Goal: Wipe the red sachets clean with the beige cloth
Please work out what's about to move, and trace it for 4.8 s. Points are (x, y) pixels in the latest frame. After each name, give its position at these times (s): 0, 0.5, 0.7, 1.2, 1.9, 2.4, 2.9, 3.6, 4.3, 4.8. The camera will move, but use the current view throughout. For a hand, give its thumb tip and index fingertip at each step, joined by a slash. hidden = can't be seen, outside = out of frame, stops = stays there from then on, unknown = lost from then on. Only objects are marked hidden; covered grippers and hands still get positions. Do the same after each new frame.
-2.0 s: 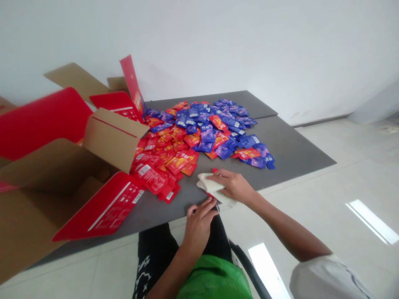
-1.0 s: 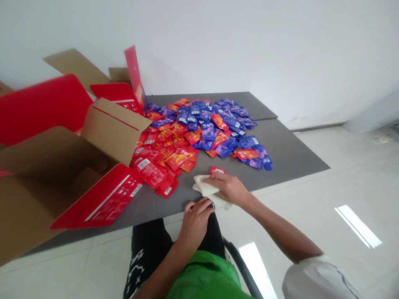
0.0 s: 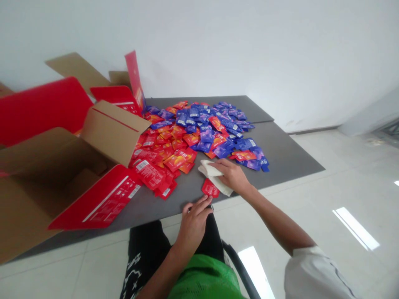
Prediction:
beige cloth: (214, 175) (215, 169) (205, 193) (212, 178) (222, 168) (247, 172) stops
red sachet: (210, 187) (210, 187) (210, 187) (210, 187) (210, 187) (214, 181) (218, 191) (153, 175) (144, 193) (137, 222)
left hand: (204, 212)/(214, 213) (204, 211)/(214, 212) (204, 211)/(214, 212) (204, 211)/(214, 212) (204, 211)/(213, 212) (216, 201)/(215, 183) (210, 196)/(211, 196) (147, 176)/(150, 173) (160, 178)/(161, 176) (205, 219)/(201, 224)
right hand: (217, 175)/(207, 166) (218, 169)/(209, 160) (211, 188)/(201, 182) (216, 177)/(205, 169) (224, 163)/(217, 157) (247, 165)/(248, 164) (247, 165)/(248, 163) (246, 166)/(246, 167) (245, 166)/(247, 165) (246, 166)/(249, 163)

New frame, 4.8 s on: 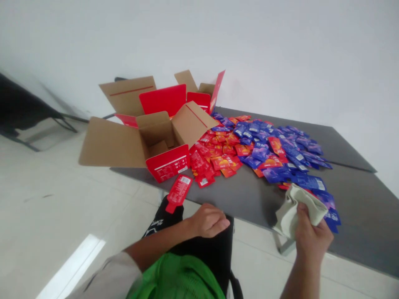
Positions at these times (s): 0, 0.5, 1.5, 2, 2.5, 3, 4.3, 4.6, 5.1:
beige cloth: (297, 211) (298, 212) (295, 212) (294, 213) (293, 213) (291, 227) stops
red sachet: (179, 191) (180, 187) (196, 156) (198, 155) (212, 160) (214, 157) stops
left hand: (229, 225)/(223, 228) (191, 216)/(191, 205) (191, 167)/(201, 153) (204, 172)/(211, 164) (213, 178)/(214, 169) (255, 198)/(251, 200) (245, 156)/(241, 150) (245, 156)/(243, 150) (246, 150)/(243, 148)
right hand: (299, 205)/(304, 204) (298, 204)/(305, 204) (296, 205)/(301, 206) (295, 205)/(300, 205) (295, 204)/(297, 203) (292, 220)/(285, 217) (292, 223)/(281, 221) stops

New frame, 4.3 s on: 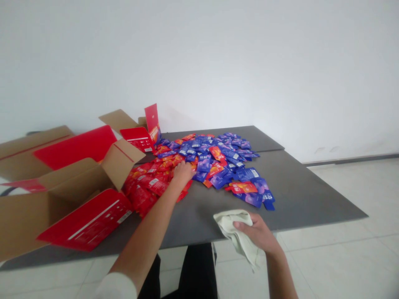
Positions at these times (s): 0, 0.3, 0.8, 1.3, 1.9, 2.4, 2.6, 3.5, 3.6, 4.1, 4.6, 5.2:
beige cloth: (237, 232) (237, 231) (237, 229) (237, 231) (235, 227) (203, 224) (207, 220) (220, 220) (219, 220) (216, 219) (218, 219) (179, 220)
red sachet: hidden hidden (195, 165) (192, 188) (183, 226) (180, 231) (181, 231) (179, 218) (179, 218) (178, 217) (179, 217) (179, 211)
blue sachet: hidden hidden (204, 197) (204, 197) (204, 197) (204, 197) (206, 192) (210, 191) stops
left hand: (194, 171)/(189, 167) (194, 171)/(191, 166) (188, 166)/(187, 165) (185, 191)/(187, 187) (183, 241)/(183, 218) (180, 251)/(179, 225) (179, 252)/(181, 226) (183, 244)/(188, 230) (182, 242)/(187, 232) (181, 248)/(190, 232) (177, 243)/(185, 236) (166, 247)/(173, 240)
right hand: (234, 222)/(230, 223) (234, 222)/(230, 221) (234, 221)/(232, 222) (233, 223)/(231, 222) (230, 220)/(230, 220) (197, 220)/(198, 216) (202, 214)/(202, 209) (215, 213)/(220, 218) (215, 213)/(220, 218) (212, 213)/(218, 220) (213, 212)/(218, 217) (181, 218)/(173, 209)

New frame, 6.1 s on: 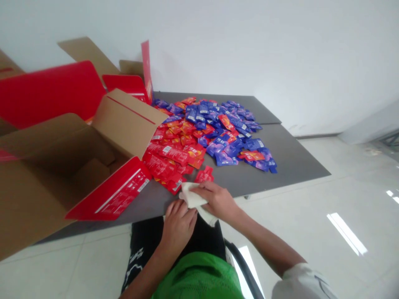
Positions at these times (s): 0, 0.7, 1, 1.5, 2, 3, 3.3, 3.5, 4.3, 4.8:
beige cloth: (196, 199) (208, 178) (200, 195) (202, 189) (204, 185) (210, 176) (200, 195) (210, 177) (203, 183) (205, 181)
right hand: (203, 194)/(194, 184) (210, 180)/(203, 171) (204, 192)/(196, 183) (205, 188)/(198, 179) (207, 185)/(199, 176) (211, 178)/(203, 168) (203, 192)/(194, 183) (211, 179)/(204, 169) (205, 183)/(198, 174) (207, 181)/(200, 172)

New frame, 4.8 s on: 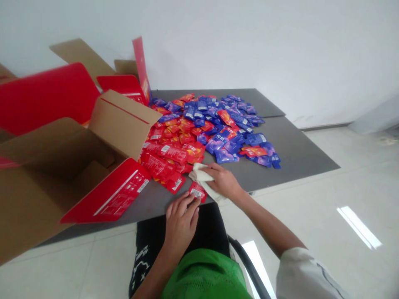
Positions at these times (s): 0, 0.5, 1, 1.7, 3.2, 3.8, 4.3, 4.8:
beige cloth: (204, 179) (202, 183) (200, 193) (200, 198) (240, 189) (244, 184) (215, 183) (215, 181)
red sachet: (198, 191) (198, 191) (198, 191) (198, 191) (220, 172) (220, 183) (220, 172) (220, 172)
left hand: (196, 209)/(201, 200) (196, 208)/(201, 200) (195, 209)/(200, 203) (195, 209)/(199, 203) (219, 175)/(218, 176) (216, 210)/(219, 200) (211, 207)/(220, 202) (212, 207)/(219, 202)
right hand: (207, 179)/(200, 171) (205, 183)/(197, 175) (203, 193)/(194, 185) (203, 196)/(195, 187) (241, 181)/(238, 182) (246, 178)/(242, 172) (218, 181)/(209, 175) (218, 182)/(209, 174)

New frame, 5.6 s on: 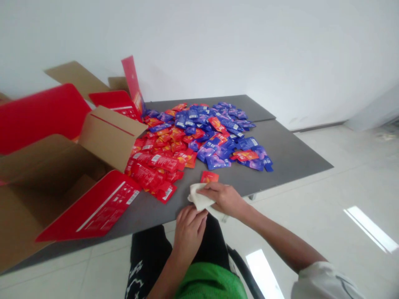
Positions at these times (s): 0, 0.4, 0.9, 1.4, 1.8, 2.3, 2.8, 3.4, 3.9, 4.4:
beige cloth: (203, 199) (204, 196) (202, 199) (201, 199) (203, 198) (203, 197) (204, 192) (212, 176) (208, 184) (202, 196)
right hand: (209, 196)/(199, 188) (210, 195)/(200, 186) (209, 196)/(199, 187) (208, 195)/(197, 187) (209, 193)/(199, 185) (209, 195)/(198, 187) (209, 191)/(199, 183) (215, 178)/(206, 170) (212, 186)/(202, 177) (209, 191)/(198, 183)

